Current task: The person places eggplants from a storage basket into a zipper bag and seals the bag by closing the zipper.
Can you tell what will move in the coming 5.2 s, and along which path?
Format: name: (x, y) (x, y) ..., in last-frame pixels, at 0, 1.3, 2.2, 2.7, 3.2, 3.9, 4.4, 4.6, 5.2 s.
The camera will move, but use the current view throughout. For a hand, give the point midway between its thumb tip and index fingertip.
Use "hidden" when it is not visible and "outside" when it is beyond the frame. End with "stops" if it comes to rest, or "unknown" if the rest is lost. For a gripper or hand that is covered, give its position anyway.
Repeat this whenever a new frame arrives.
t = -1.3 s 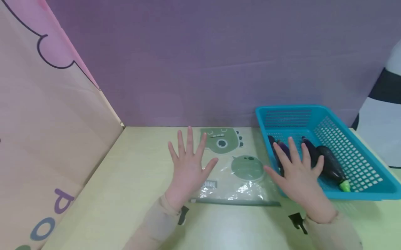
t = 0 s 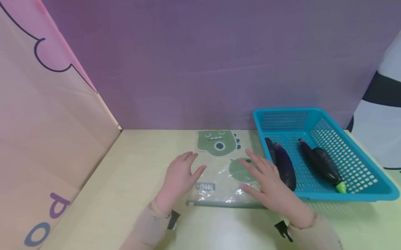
left hand: (202, 159) (203, 179) (205, 191) (204, 191) (204, 198) (204, 194) (205, 192) (205, 192) (206, 188)
right hand: (240, 172) (232, 187) (235, 189) (237, 198) (239, 199) (239, 199) (241, 192) (241, 191) (240, 188)

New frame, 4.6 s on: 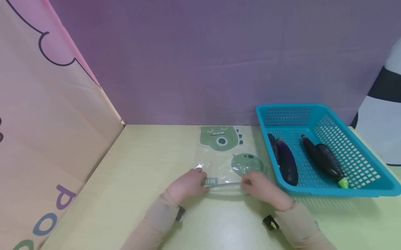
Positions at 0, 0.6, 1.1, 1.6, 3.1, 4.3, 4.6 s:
left hand: (208, 186) (208, 183) (208, 185) (208, 181) (210, 156) stops
right hand: (243, 186) (242, 183) (242, 181) (242, 177) (242, 161) (240, 159) (240, 158)

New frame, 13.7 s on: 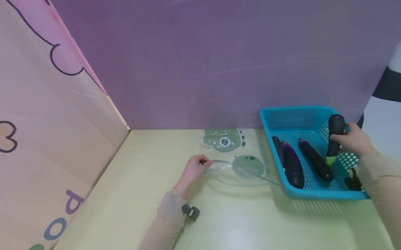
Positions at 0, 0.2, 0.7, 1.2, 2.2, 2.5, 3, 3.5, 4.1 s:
dark eggplant with bright green stem: hidden (340, 135) (343, 130) (329, 122) (318, 123) (317, 124) (315, 123) (307, 123) (302, 128)

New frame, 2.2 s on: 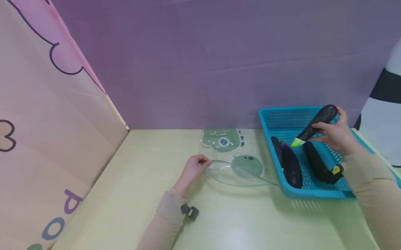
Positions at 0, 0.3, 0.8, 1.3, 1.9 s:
dark eggplant with bright green stem: (316, 124) (315, 124) (313, 123) (306, 123) (301, 128)

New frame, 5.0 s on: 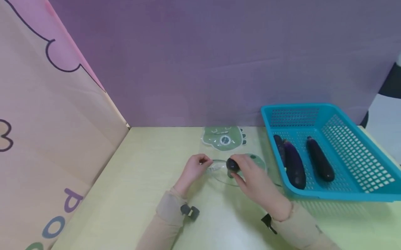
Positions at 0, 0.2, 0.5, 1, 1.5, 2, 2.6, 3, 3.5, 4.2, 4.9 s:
dark eggplant with bright green stem: (232, 166) (230, 168) (230, 169) (237, 172) (236, 180) (233, 179) (228, 177) (224, 176) (223, 174) (222, 170) (221, 165)
right hand: (232, 166) (230, 167) (229, 170) (238, 174) (245, 189) (239, 190) (233, 187) (231, 184) (224, 178) (222, 176) (222, 168)

